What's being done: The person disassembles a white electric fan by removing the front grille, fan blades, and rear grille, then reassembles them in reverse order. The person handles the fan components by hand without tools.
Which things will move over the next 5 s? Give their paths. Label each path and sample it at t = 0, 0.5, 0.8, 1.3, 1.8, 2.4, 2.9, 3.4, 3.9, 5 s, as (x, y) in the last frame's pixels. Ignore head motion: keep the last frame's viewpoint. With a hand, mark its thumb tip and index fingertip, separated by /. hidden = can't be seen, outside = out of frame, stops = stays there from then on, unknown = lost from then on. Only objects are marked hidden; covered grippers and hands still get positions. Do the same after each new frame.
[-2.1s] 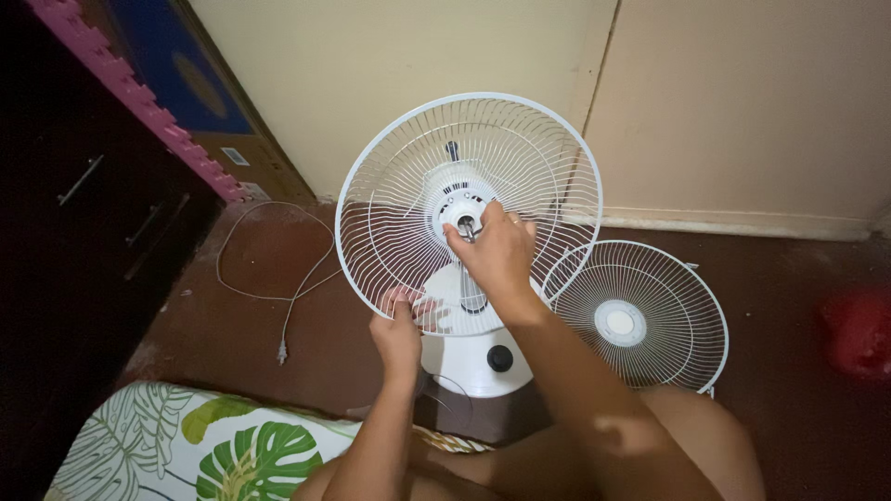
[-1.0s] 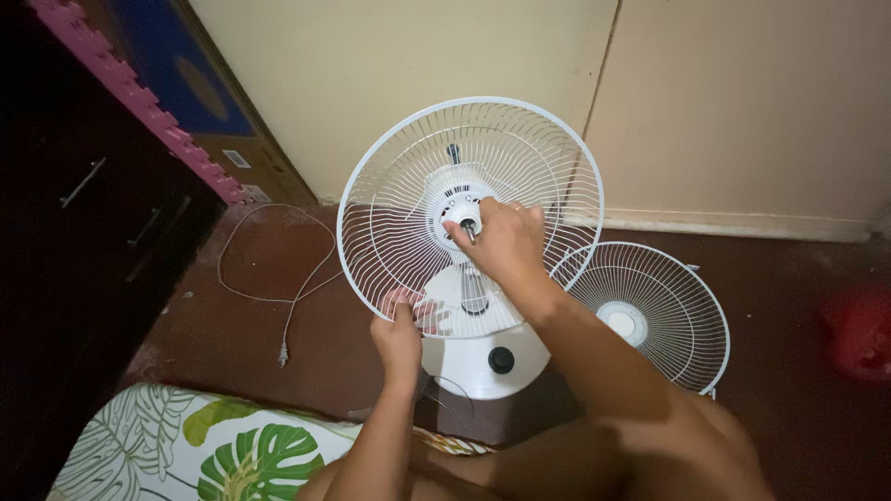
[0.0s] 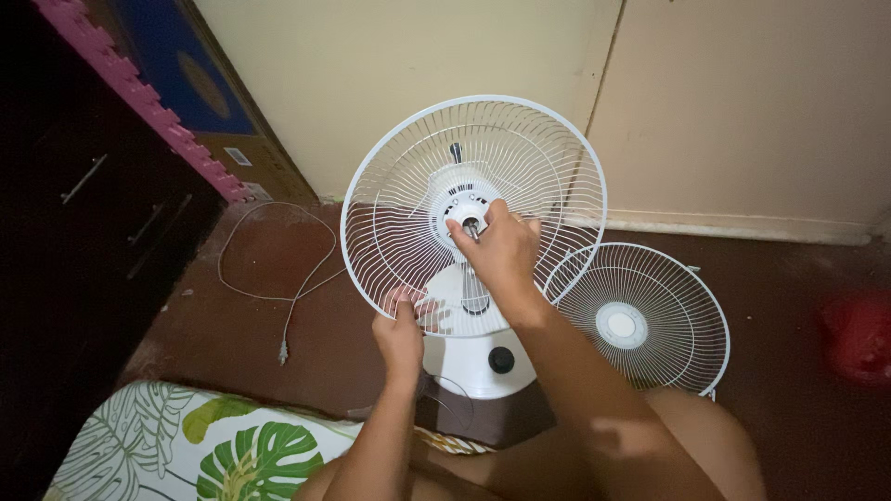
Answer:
clear plastic fan blade: (416, 383) (416, 383) (416, 383) (416, 383) (416, 383) (416, 383) (416, 383) (409, 380) (401, 374) (327, 312)
left hand: (403, 295)/(412, 285) (401, 295)/(410, 286) (400, 293)/(412, 287) (401, 295)/(409, 288) (400, 295)/(408, 288) (398, 298)/(409, 296) (340, 306)/(358, 305) (419, 381)/(394, 366) (415, 367)/(378, 366) (360, 334)/(288, 304)
right hand: (449, 226)/(483, 224) (473, 258)/(503, 230) (493, 258)/(489, 224) (454, 237)/(480, 216) (490, 252)/(513, 221) (560, 278)/(561, 276) (559, 277)/(553, 280) (557, 277)/(554, 278) (555, 277)/(552, 282) (579, 271)/(588, 262)

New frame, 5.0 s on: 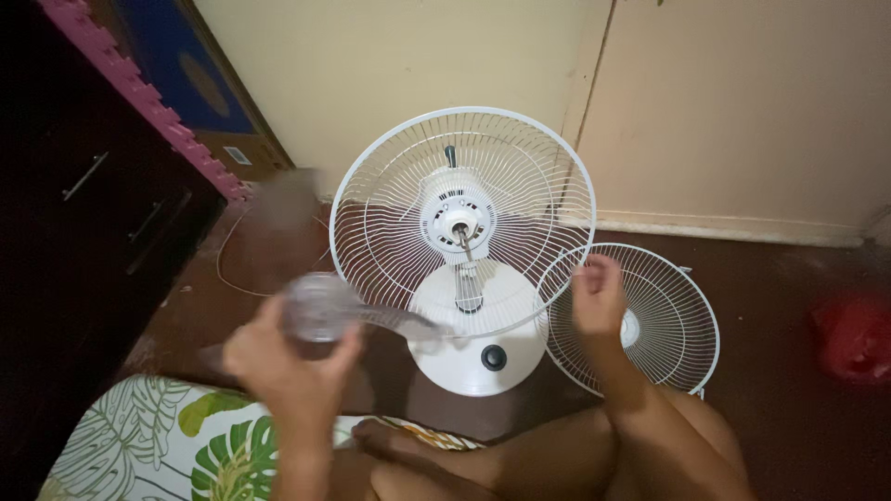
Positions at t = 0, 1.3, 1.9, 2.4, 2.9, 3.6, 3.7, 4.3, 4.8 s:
clear plastic fan blade: (319, 308) (481, 326) (483, 319) (469, 260) (459, 248) stops
left hand: (356, 332)/(284, 301) (487, 357)/(459, 308) (458, 334)/(444, 300) (382, 309)/(358, 290) (400, 306)/(398, 286) (400, 307)/(399, 285) (400, 307)/(399, 284) (386, 303)/(363, 286) (378, 275)/(380, 271)
right hand: (575, 271)/(584, 262) (502, 338)/(494, 324) (500, 328)/(500, 323) (484, 266)/(484, 256) (475, 258)/(475, 245) (474, 256)/(474, 241) (474, 252)/(475, 236) (475, 247)/(476, 230) (473, 247)/(476, 229)

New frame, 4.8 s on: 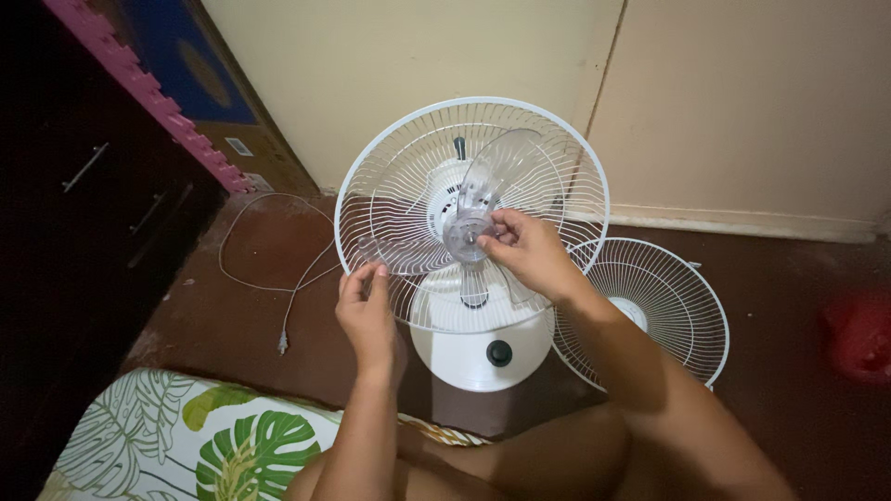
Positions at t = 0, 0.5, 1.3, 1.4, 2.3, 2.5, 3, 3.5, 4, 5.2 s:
black blade cap: (498, 354) (497, 352) (496, 350) (494, 351) (470, 241) stops
right hand: (480, 241)/(482, 223) (468, 378)/(470, 355) (494, 358)/(500, 354) (496, 361)/(501, 357) (464, 258)/(483, 246) (462, 259)/(478, 246) (470, 267)/(456, 244) (471, 265)/(471, 236) (469, 266)/(483, 231) (462, 269)/(481, 231)

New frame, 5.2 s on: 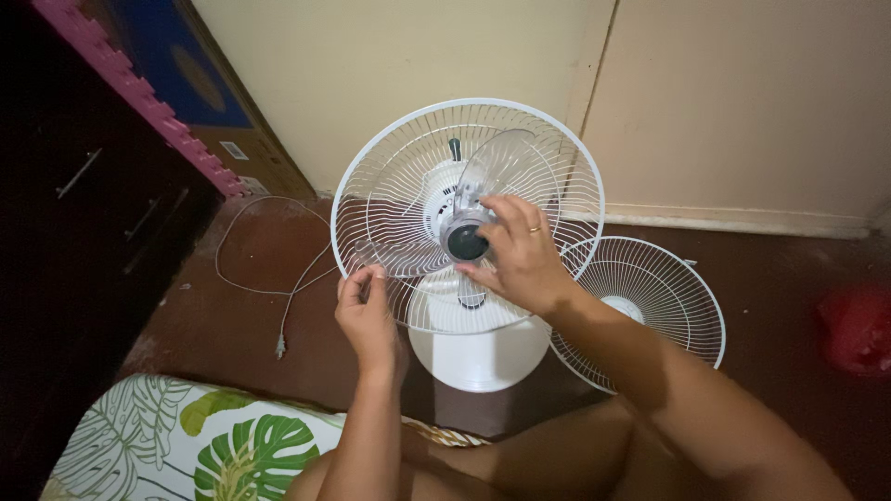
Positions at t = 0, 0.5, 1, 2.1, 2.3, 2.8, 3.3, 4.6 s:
left hand: (380, 271)/(384, 270) (380, 272)/(383, 272) (379, 272)/(383, 271) (378, 270)/(382, 270) (379, 271)/(383, 271) (379, 271)/(383, 271) (379, 271)/(383, 271) (362, 297)/(357, 277)
right hand: (459, 269)/(478, 231) (466, 267)/(458, 236) (474, 266)/(459, 243) (463, 263)/(473, 233) (477, 264)/(463, 240) (467, 264)/(477, 232) (478, 264)/(469, 239) (667, 380)/(660, 367)

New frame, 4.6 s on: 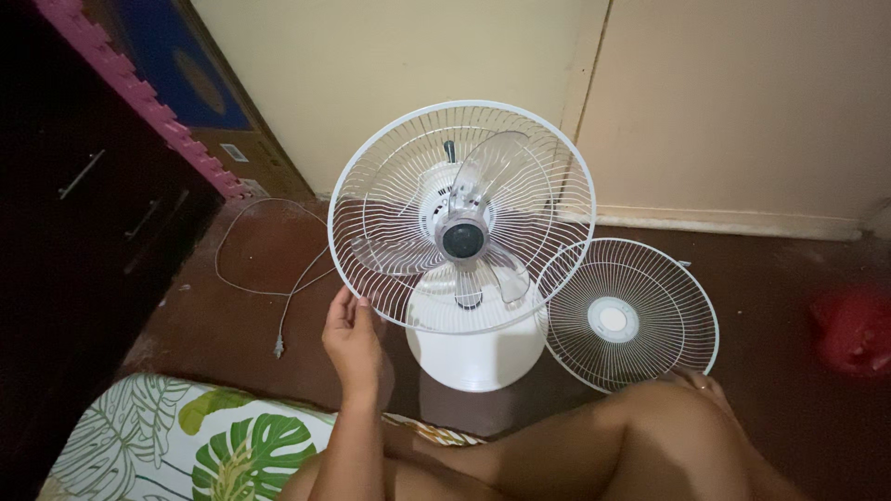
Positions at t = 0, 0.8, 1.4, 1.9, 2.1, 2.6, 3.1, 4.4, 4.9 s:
white front fan grille: (624, 317) (667, 296) (680, 292) (523, 243) (480, 252) (468, 237) stops
left hand: (362, 299)/(357, 280) (364, 299)/(360, 280) (332, 305)/(306, 285) (375, 327)/(386, 305) (343, 315)/(358, 297) (335, 289)/(352, 277) (334, 295)/(350, 282) (390, 300)/(350, 277) (400, 300)/(351, 272)
right hand: (667, 384)/(660, 371) (750, 283)/(750, 276) (791, 214)/(778, 227) (676, 168)/(653, 177) (611, 188)/(614, 165) (570, 198)/(582, 145) (569, 209)/(580, 156) (584, 214)/(631, 176) (580, 221)/(595, 191)

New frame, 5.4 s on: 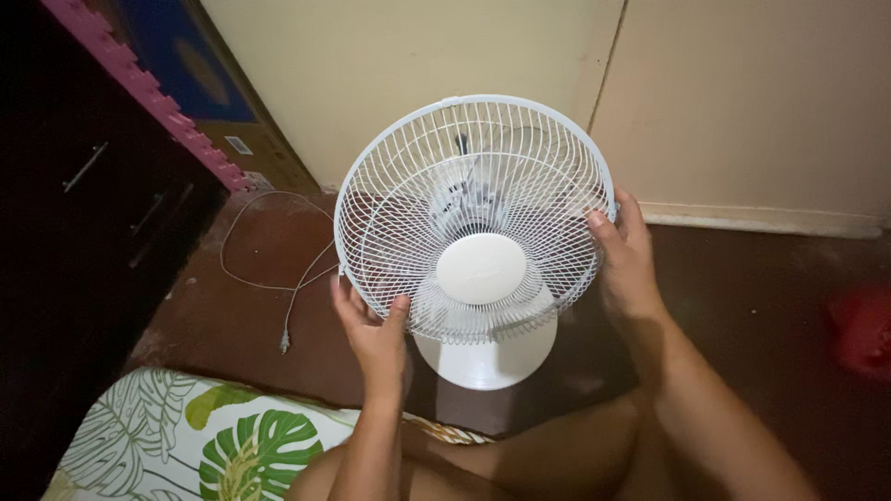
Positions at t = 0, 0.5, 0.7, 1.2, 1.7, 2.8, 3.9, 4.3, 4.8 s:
left hand: (405, 298)/(340, 276) (403, 296)/(344, 269) (403, 295)/(345, 269) (403, 296)/(344, 269) (435, 322)/(417, 312) (471, 325)/(496, 342) (356, 268)/(335, 245) (356, 276)/(321, 244) (308, 409)/(307, 361)
right hand: (592, 215)/(596, 181) (589, 217)/(594, 183) (593, 219)/(594, 189) (521, 177)/(561, 81) (477, 185)/(501, 86) (480, 179)/(510, 95) (533, 183)/(563, 113) (591, 196)/(619, 129) (677, 391)/(692, 286)

